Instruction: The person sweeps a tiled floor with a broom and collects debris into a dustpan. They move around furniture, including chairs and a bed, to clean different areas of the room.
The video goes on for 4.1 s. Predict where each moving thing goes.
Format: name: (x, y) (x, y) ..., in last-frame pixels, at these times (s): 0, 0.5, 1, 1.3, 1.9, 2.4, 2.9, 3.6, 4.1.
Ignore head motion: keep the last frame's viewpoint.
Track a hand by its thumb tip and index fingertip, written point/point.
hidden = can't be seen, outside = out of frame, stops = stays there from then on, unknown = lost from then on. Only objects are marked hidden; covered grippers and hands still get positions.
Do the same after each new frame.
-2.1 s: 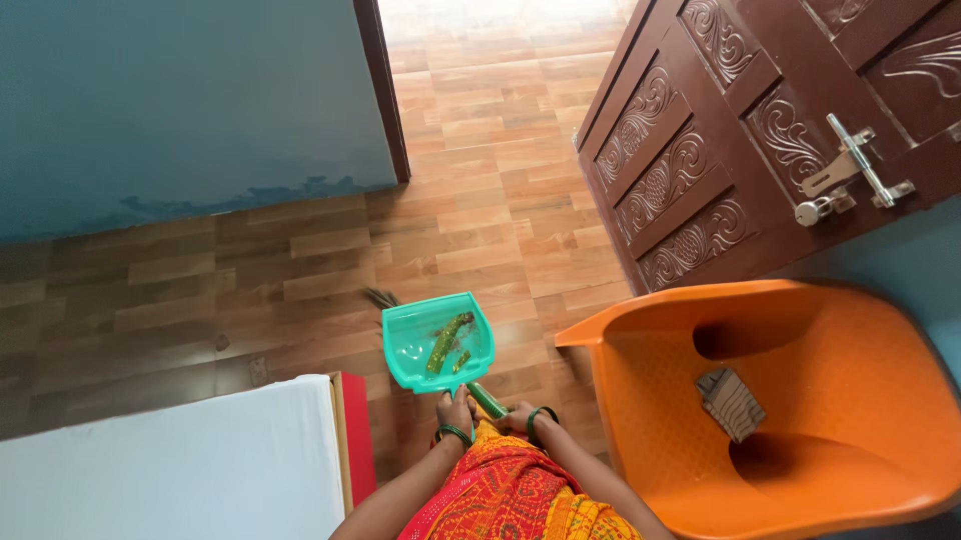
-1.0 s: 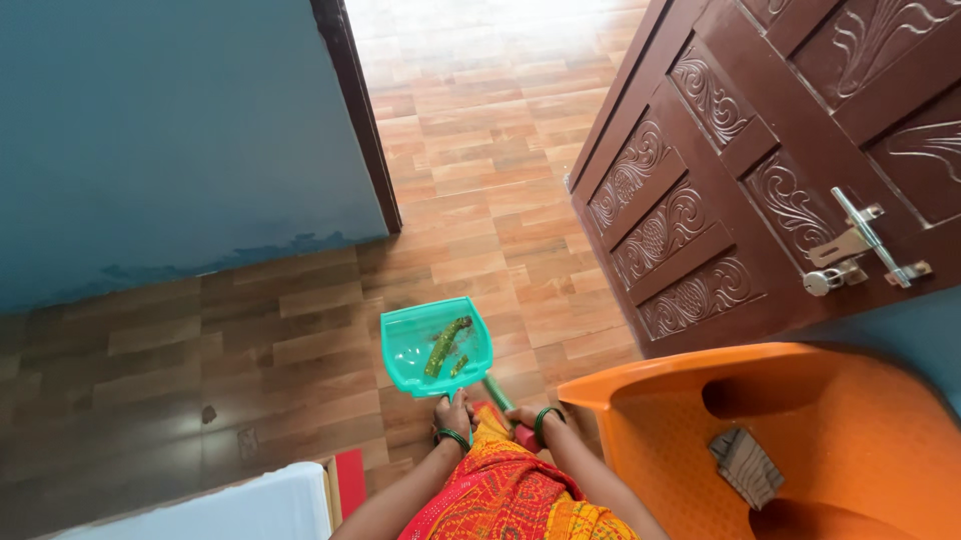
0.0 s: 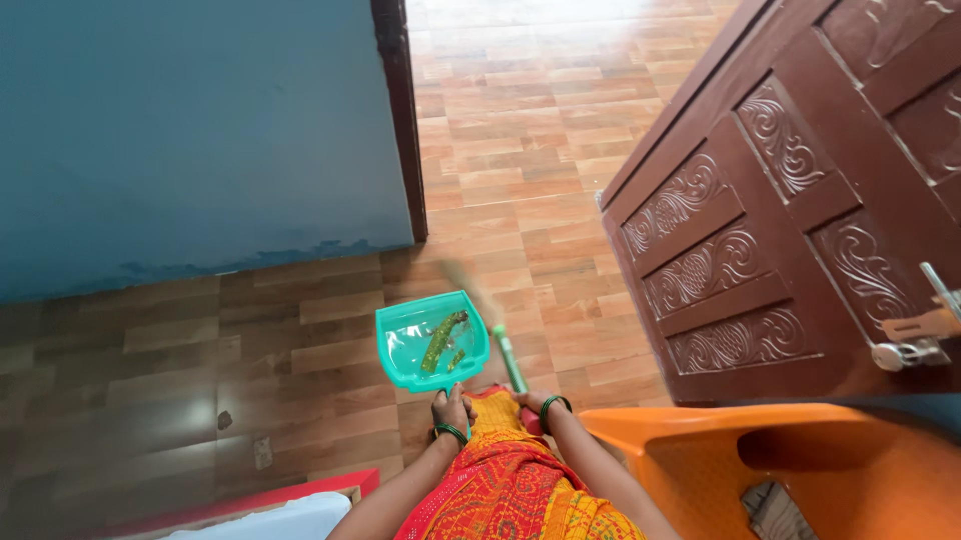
teal plastic dustpan: (432, 342) (433, 294) (452, 236) (458, 213) (477, 188) (492, 204) (462, 226) (446, 224) (452, 215)
grass broom with green handle: (500, 334) (488, 311) (526, 227) (513, 197) (529, 197) (491, 268) (472, 277) (505, 320) (516, 253)
left hand: (456, 380)/(462, 388) (456, 327)/(461, 335) (472, 268)/(477, 277) (474, 244)/(478, 253) (482, 220)/(485, 229) (487, 237)/(486, 246) (447, 258)/(444, 268) (427, 257)/(420, 262) (430, 245)/(423, 251)
right hand: (505, 391)/(510, 403) (479, 332)/(482, 336) (510, 274)/(518, 285) (503, 250)/(510, 261) (506, 241)/(511, 255) (479, 283)/(485, 290) (451, 279)/(462, 282) (439, 328)/(441, 343) (436, 293)/(462, 305)

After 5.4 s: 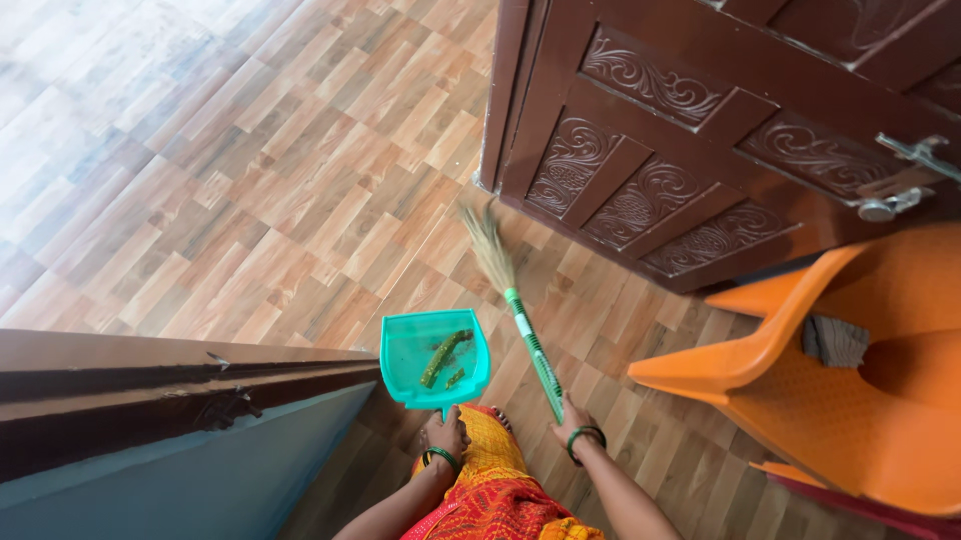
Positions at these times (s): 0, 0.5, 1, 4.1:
teal plastic dustpan: (435, 359) (429, 346) (402, 327) (476, 259)
grass broom with green handle: (517, 306) (519, 274) (532, 342) (621, 278)
left hand: (454, 405)/(460, 414) (447, 385)/(449, 394) (410, 371)/(412, 375) (485, 289)/(490, 302)
right hand: (550, 422)/(567, 383) (577, 343)/(572, 321) (548, 487)/(575, 444) (638, 396)/(653, 370)

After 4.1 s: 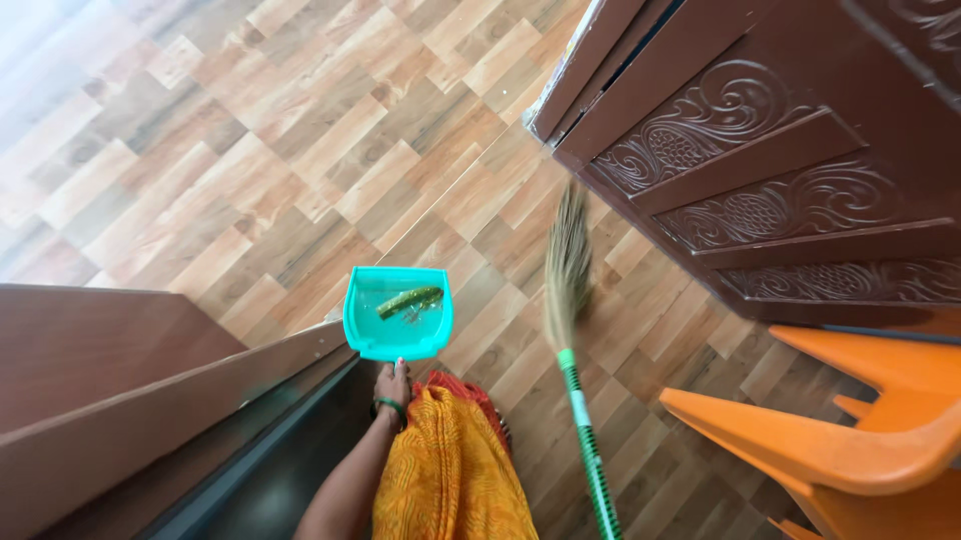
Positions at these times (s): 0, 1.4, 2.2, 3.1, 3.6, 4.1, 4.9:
teal plastic dustpan: (398, 314) (385, 453) (351, 449) (445, 417) (437, 492) (504, 468) outside
grass broom with green handle: (569, 370) (535, 462) (361, 530) outside outside outside outside
left hand: (401, 357)/(406, 371) (378, 520)/(382, 531) (317, 524)/(319, 534) (391, 480)/(383, 491) outside (443, 514)/(429, 529) outside
right hand: (557, 535)/(581, 497) outside outside outside outside outside outside

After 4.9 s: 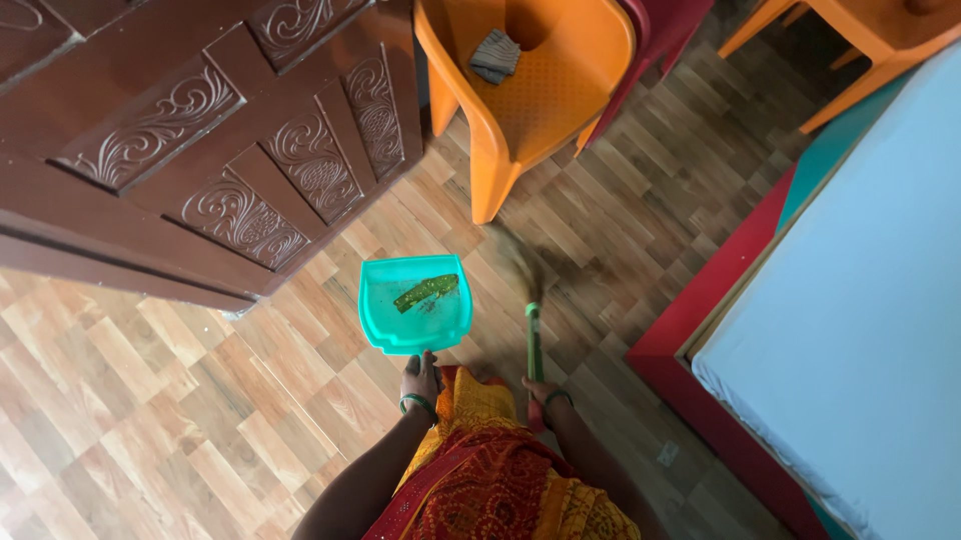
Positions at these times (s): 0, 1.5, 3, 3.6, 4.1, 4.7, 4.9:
teal plastic dustpan: (416, 305) (538, 189) (627, 185) (627, 159) (631, 146) (630, 138) (626, 132)
grass broom with green handle: (533, 315) (571, 243) (654, 243) (649, 223) (698, 172) (693, 194) (720, 191)
left hand: (428, 350)/(438, 360) (534, 230)/(536, 243) (624, 226)/(622, 238) (618, 198)/(618, 210) (617, 183)/(613, 195) (615, 174)/(609, 186) (612, 170)/(606, 180)
right hand: (519, 370)/(526, 391) (577, 246)/(568, 261) (644, 245)/(638, 256) (643, 227)/(634, 238) (639, 206)/(630, 214) (659, 205)/(648, 215) (660, 196)/(648, 205)

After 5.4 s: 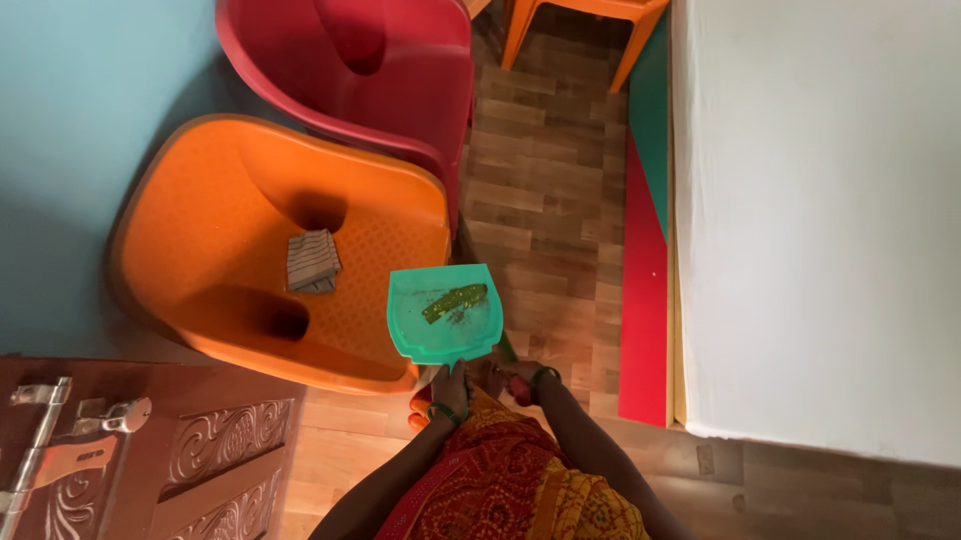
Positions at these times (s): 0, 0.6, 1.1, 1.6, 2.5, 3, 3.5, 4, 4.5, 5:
teal plastic dustpan: (444, 314) (445, 285) (455, 257) (443, 214) (428, 178) (448, 161) (473, 129) (481, 93) (471, 66) (464, 60)
grass broom with green handle: (503, 343) (516, 250) (514, 283) (515, 219) (517, 197) (500, 205) (531, 135) (528, 142) (520, 91) (514, 108)
left hand: (461, 358)/(465, 370) (461, 328)/(464, 340) (470, 298)/(476, 308) (457, 255)/(463, 268) (440, 219)/(443, 230) (460, 199)/(463, 210) (482, 166)/(484, 178) (490, 128)/(491, 141) (479, 101)/(480, 114) (469, 95)/(472, 106)
right hand: (498, 357)/(500, 368) (500, 313)/(500, 325) (512, 315)/(513, 328) (501, 285)/(499, 292) (484, 248)/(481, 262) (493, 232)/(492, 244) (513, 188)/(510, 201) (520, 172)/(516, 181) (502, 136)/(498, 149) (509, 141)/(508, 151)

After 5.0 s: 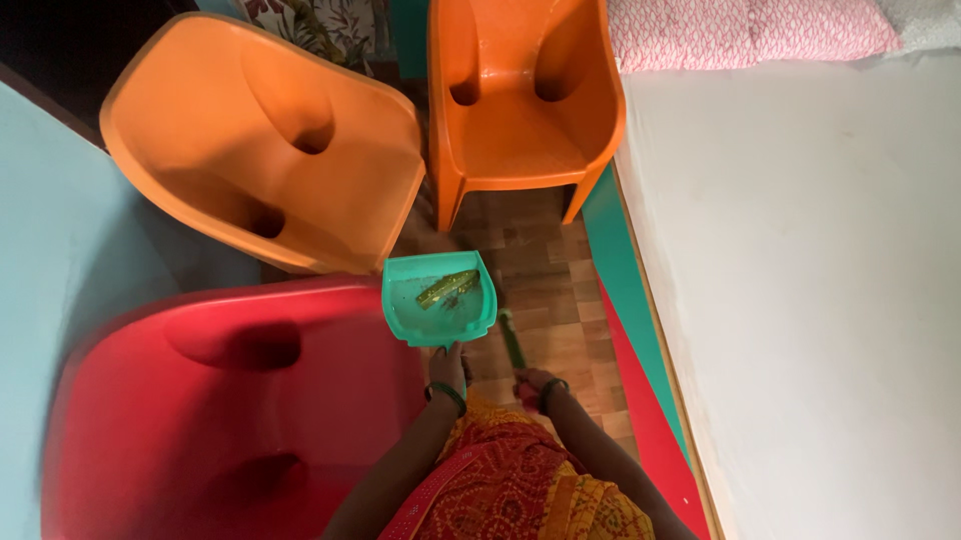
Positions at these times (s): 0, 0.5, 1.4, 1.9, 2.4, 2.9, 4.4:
teal plastic dustpan: (438, 299) (438, 296) (455, 202) (478, 157) (501, 157) (527, 150) (589, 335)
grass broom with green handle: (505, 318) (497, 275) (506, 241) (514, 213) (519, 214) (518, 215) (567, 433)
left hand: (455, 340)/(462, 353) (455, 335)/(460, 349) (464, 241)/(471, 251) (483, 194)/(486, 206) (499, 191)/(500, 203) (508, 184)/(505, 195) (544, 342)/(535, 347)
right hand: (510, 362)/(511, 372) (490, 343)/(490, 357) (496, 251)/(497, 263) (508, 224)/(509, 238) (509, 221)/(507, 234) (504, 226)/(499, 240) (514, 406)/(497, 410)

